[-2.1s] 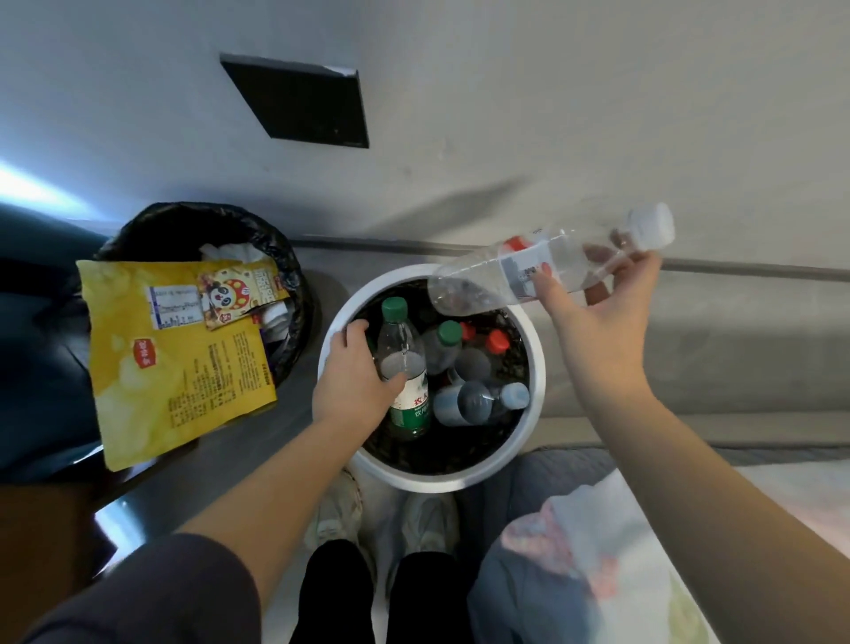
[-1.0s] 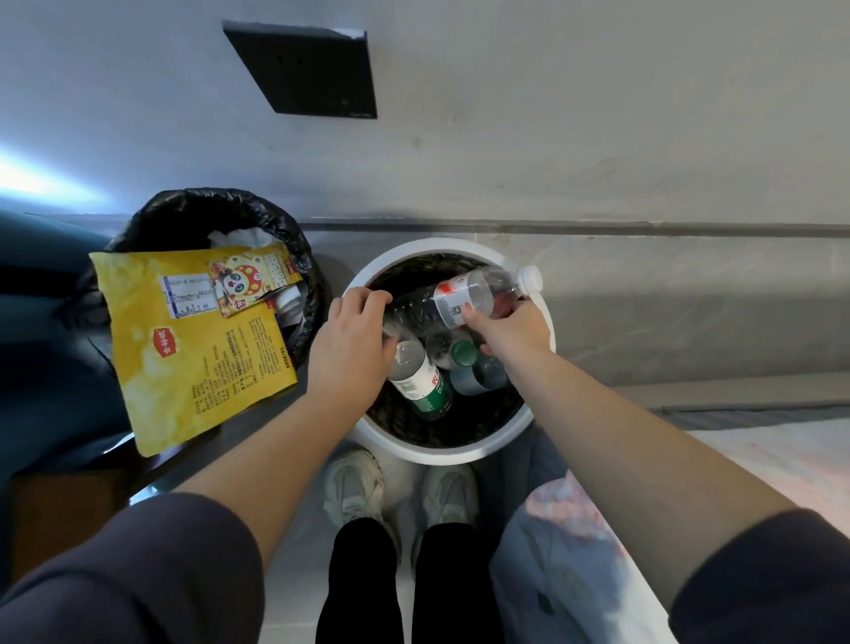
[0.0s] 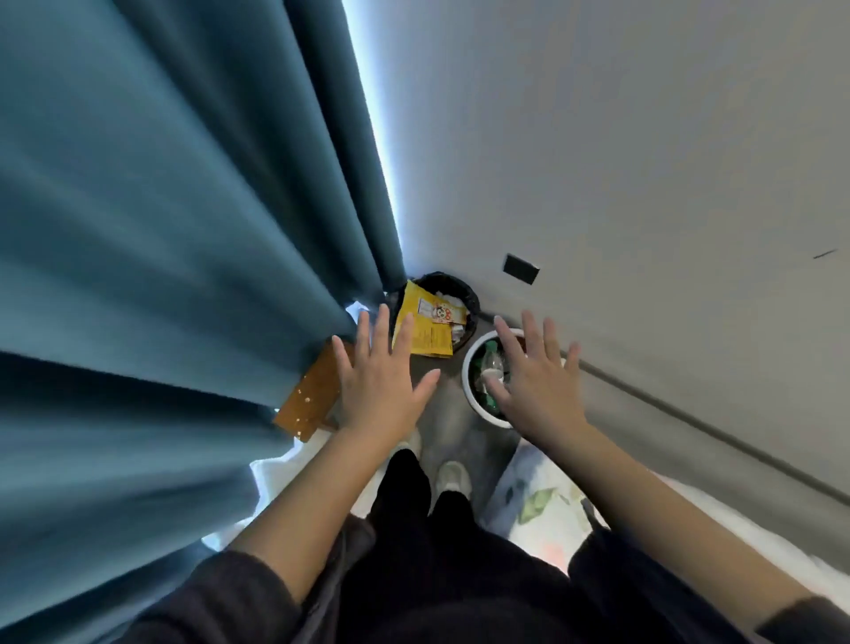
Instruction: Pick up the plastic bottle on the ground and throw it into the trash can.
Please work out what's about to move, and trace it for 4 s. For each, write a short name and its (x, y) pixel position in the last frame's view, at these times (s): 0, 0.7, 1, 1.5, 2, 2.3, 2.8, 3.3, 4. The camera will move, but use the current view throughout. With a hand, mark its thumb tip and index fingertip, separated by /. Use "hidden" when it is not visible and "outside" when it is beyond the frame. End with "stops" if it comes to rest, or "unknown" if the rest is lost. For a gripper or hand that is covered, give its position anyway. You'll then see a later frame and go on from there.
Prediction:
left hand: (437, 364)/(406, 309) outside outside outside outside outside outside outside outside
right hand: (484, 371)/(500, 316) outside/(55, 613) outside outside outside outside outside outside outside

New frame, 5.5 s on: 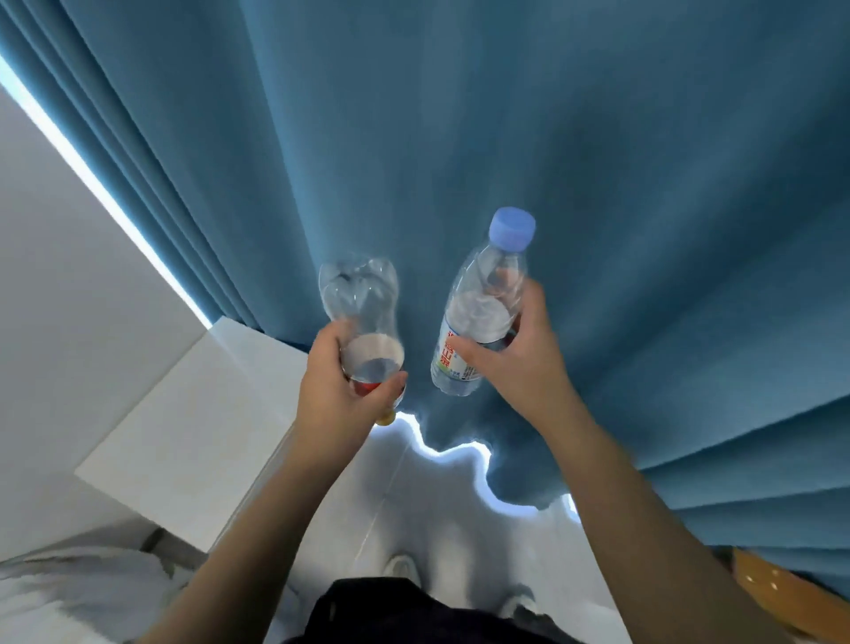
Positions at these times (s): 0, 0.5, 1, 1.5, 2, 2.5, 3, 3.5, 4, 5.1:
clear bottle with yellow cap and red label: (368, 339) (663, 362) outside outside outside outside outside outside outside outside
clear water bottle with blue cap: (479, 308) outside outside outside outside outside outside outside outside outside
left hand: (403, 379)/(369, 330) (682, 430)/(679, 364) outside outside outside outside outside outside outside outside
right hand: (452, 343)/(489, 286) (774, 457)/outside outside outside outside outside outside outside outside outside

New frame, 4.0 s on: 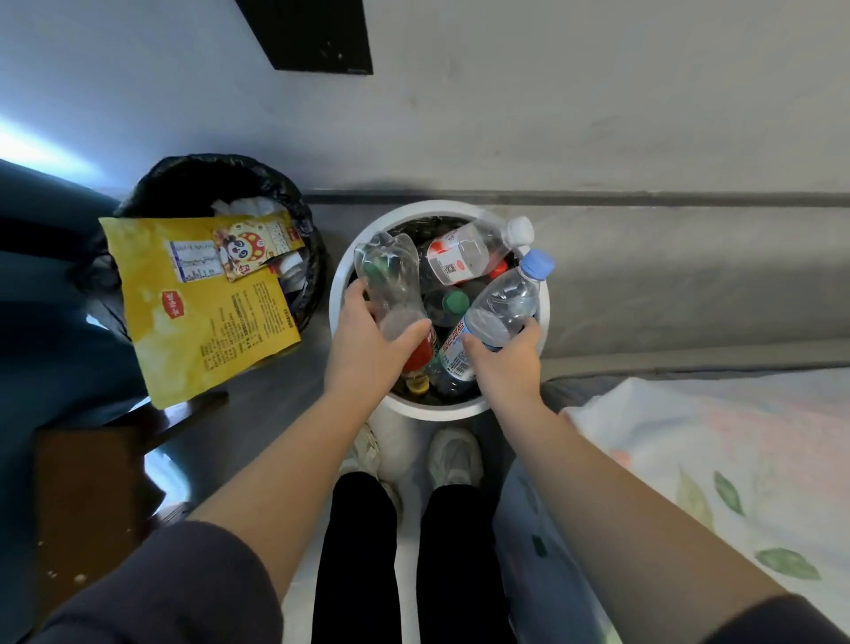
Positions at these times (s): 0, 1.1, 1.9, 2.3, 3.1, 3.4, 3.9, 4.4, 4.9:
clear bottle with yellow cap and red label: (401, 305) (410, 311) (410, 311) (383, 316) (380, 317) (387, 318) (361, 314) stops
clear water bottle with blue cap: (494, 319) (525, 326) (487, 349) (445, 357) (449, 341) (444, 344) (408, 345) stops
left hand: (428, 319)/(373, 276) (410, 291)/(410, 219) (438, 340)/(455, 270) (419, 329)/(444, 264) (401, 358)/(422, 258) (404, 360)/(422, 260) (368, 359)/(337, 269) (264, 384)/(268, 389) (248, 368)/(250, 346)
right hand: (466, 334)/(517, 314) (428, 323)/(434, 269) (536, 346)/(502, 314) (494, 360)/(459, 321) (510, 357)/(456, 301) (483, 354)/(444, 304) (464, 384)/(426, 308) (434, 407)/(463, 408) (455, 402)/(460, 399)

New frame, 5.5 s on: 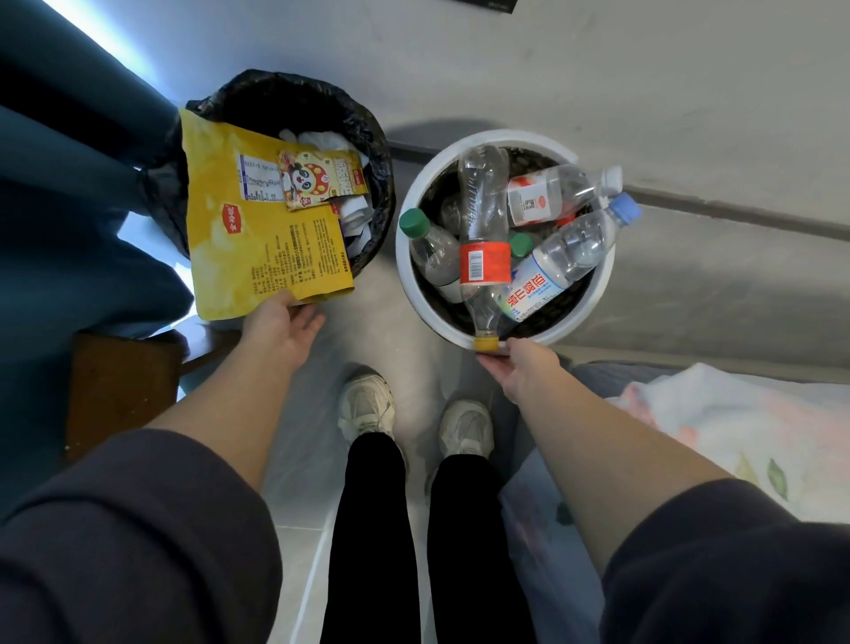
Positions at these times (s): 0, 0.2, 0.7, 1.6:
white-rimmed round trash can: (505, 242) (514, 226) stops
left hand: (298, 296)/(289, 281) (290, 294)/(286, 280) (324, 323)/(310, 257) (434, 261)/(404, 204)
right hand: (498, 345)/(501, 342) (516, 332)/(519, 329) (520, 331)/(520, 341) (579, 273)/(617, 249)

